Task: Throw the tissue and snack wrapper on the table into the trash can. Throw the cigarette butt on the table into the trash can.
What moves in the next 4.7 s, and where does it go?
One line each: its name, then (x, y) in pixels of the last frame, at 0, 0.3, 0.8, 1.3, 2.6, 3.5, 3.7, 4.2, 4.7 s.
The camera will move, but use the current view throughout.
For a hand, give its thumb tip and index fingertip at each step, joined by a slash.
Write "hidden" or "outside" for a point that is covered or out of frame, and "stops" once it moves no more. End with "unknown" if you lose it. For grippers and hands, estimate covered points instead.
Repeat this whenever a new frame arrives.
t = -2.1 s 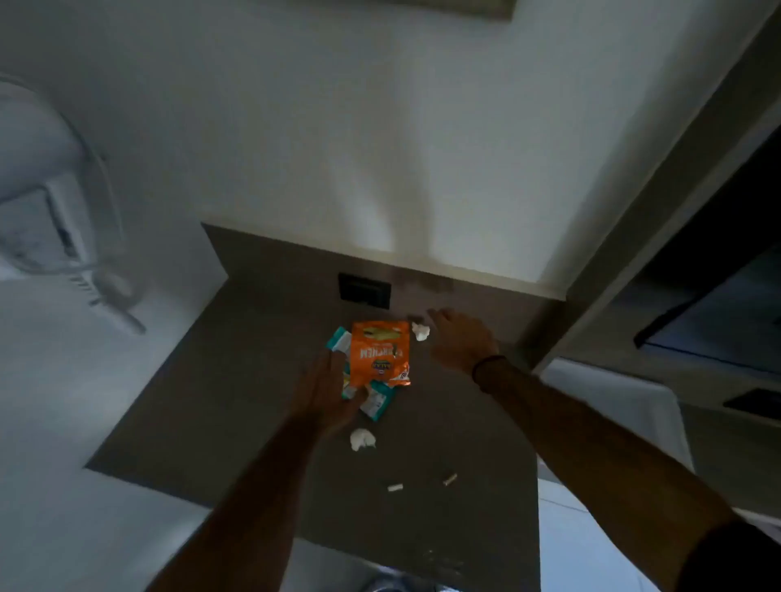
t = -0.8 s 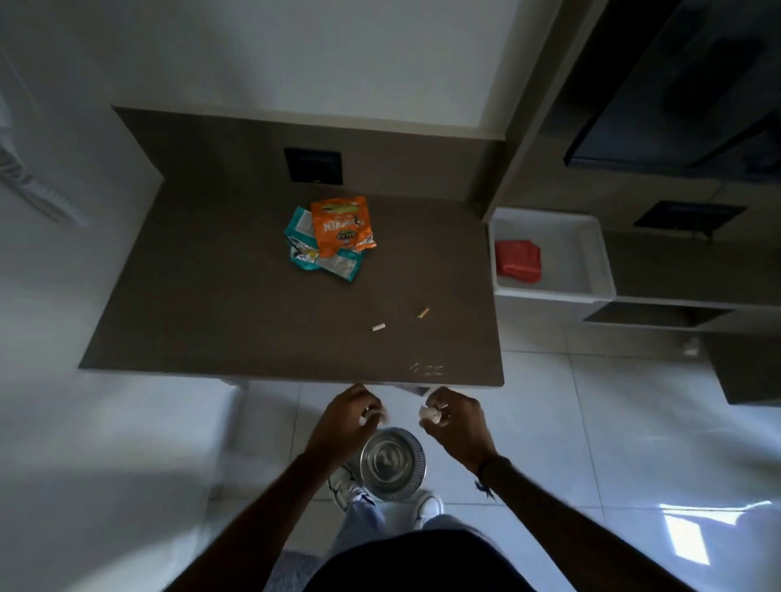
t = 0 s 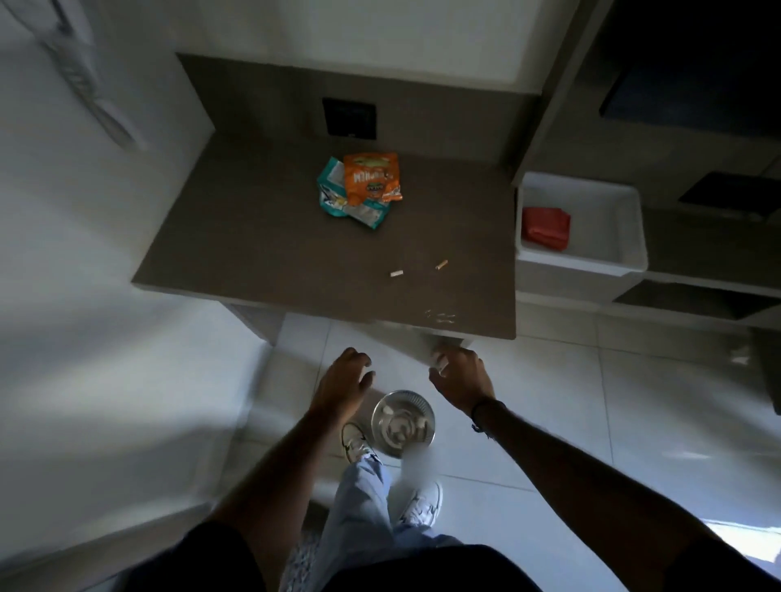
orange and teal snack wrappers: (362, 188) (362, 188) (365, 195) (368, 207) (417, 386) (398, 420) stops
white cigarette butt: (397, 273) (397, 273) (397, 273) (397, 273) (397, 273) (397, 273) (397, 273) (397, 273) (401, 303)
left hand: (369, 365)/(366, 357) (349, 267)/(346, 266) (324, 179)/(313, 187) (326, 164)/(328, 174) (370, 302)/(349, 276) (368, 304)/(348, 274) (369, 304)/(348, 275) (385, 274)/(380, 257) (399, 304)/(403, 303)
right hand: (434, 364)/(432, 355) (413, 254)/(417, 245) (384, 162)/(396, 174) (385, 171)/(379, 170) (445, 362)/(447, 358) (429, 399)/(425, 398) (431, 350)/(427, 353) (446, 258)/(437, 254) (439, 301)/(438, 301)

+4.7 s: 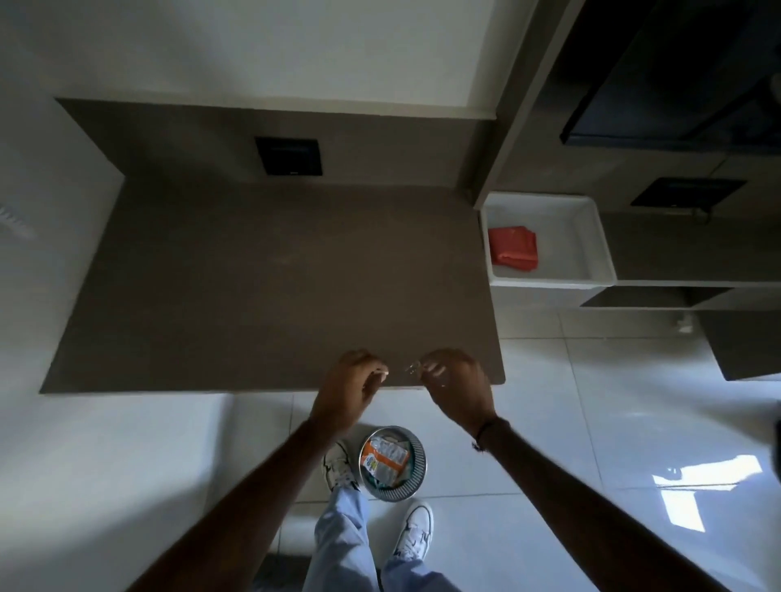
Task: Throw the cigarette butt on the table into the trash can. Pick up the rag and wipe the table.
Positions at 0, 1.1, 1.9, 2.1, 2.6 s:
folded red rag: (512, 248) (512, 248) (516, 245) (519, 254) (461, 306)
left hand: (381, 376)/(385, 373) (439, 321)/(427, 281) (515, 251)/(519, 211) (514, 249)/(522, 213) (442, 293)/(437, 262)
right hand: (425, 368)/(424, 366) (493, 307)/(510, 289) (516, 242)/(528, 244) (531, 250)/(530, 251) (478, 304)/(477, 305)

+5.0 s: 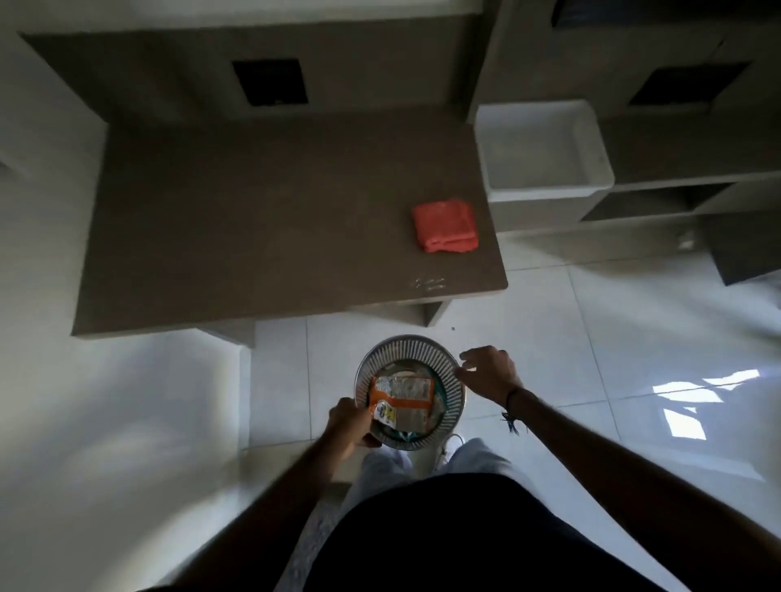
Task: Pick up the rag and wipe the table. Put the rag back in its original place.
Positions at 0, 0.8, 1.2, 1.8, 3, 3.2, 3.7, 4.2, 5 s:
folded red rag: (445, 226) (428, 223) (458, 268) (405, 308) (418, 264) (418, 264) (418, 264) (418, 264) (489, 180)
round metal trash can: (410, 392) (385, 370) (387, 364) (385, 363) (414, 385) (409, 392) (412, 399) (411, 388) (411, 388)
left hand: (378, 407)/(370, 417) (346, 363)/(341, 377) (346, 354)/(339, 367) (347, 356)/(337, 366) (378, 389)/(377, 393) (383, 396)/(384, 397) (387, 416)/(389, 402) (397, 330)/(400, 335) (475, 190)/(481, 176)
right hand: (457, 370)/(458, 364) (432, 236)/(423, 207) (466, 275)/(461, 266) (400, 308)/(392, 291) (445, 379)/(436, 362) (436, 384)/(428, 368) (440, 398)/(439, 389) (435, 328)/(429, 327) (506, 160)/(509, 161)

